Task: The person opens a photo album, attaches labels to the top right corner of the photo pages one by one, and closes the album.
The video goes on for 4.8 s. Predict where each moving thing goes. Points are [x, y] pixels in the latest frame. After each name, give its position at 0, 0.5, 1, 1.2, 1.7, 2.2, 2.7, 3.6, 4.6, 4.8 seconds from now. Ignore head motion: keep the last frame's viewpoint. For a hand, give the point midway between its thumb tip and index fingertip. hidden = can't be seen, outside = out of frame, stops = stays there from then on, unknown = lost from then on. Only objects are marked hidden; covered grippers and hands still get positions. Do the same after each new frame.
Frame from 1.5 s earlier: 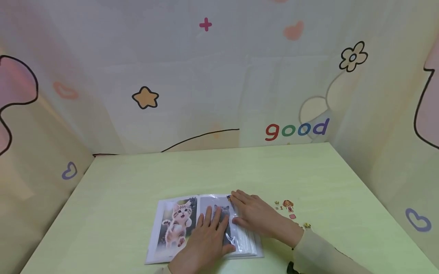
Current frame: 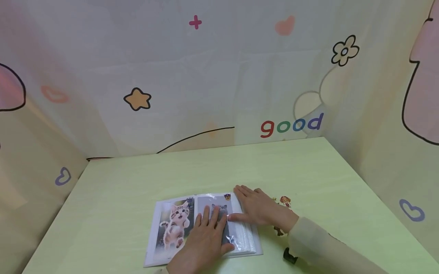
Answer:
left hand: [232, 223] [234, 224] [238, 226] [239, 226] [238, 226] [234, 222] [224, 218] [193, 216] [176, 231] [177, 233]

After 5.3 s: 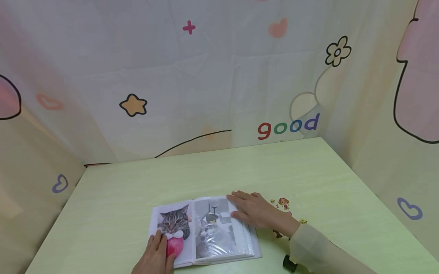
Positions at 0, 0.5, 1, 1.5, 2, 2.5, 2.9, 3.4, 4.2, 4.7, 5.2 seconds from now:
left hand: [177, 241] [178, 241] [177, 240] [181, 233] [192, 229] [200, 222] [209, 218] [221, 215] [242, 217] [254, 215] [263, 214]
right hand: [232, 200] [231, 200] [232, 199] [233, 200] [237, 198] [246, 197] [255, 195] [266, 196] [281, 197] [282, 202] [279, 209]

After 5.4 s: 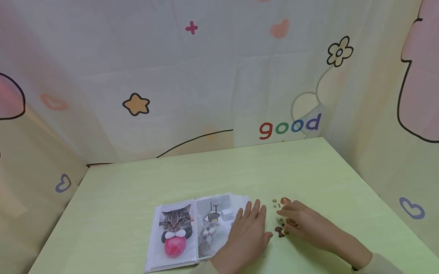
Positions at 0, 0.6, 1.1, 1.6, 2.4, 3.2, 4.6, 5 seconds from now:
right hand: [280, 214] [275, 224] [276, 225] stops

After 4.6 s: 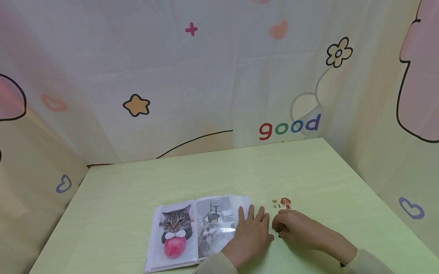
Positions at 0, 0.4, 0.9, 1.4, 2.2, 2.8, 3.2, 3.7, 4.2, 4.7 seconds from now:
right hand: [275, 227] [275, 228] [275, 227] [273, 226] [275, 226] [276, 226] [277, 225] [281, 225] [286, 228] [284, 228]

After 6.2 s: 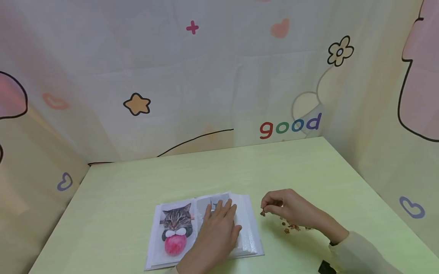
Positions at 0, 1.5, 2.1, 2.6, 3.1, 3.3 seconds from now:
small brown cartoon sticker: [263, 213] [222, 199] [201, 196] [193, 198] [194, 202] [193, 203]
left hand: [239, 211] [208, 220] [209, 223] [214, 226] stops
right hand: [263, 206] [223, 191] [202, 189] [195, 192] stops

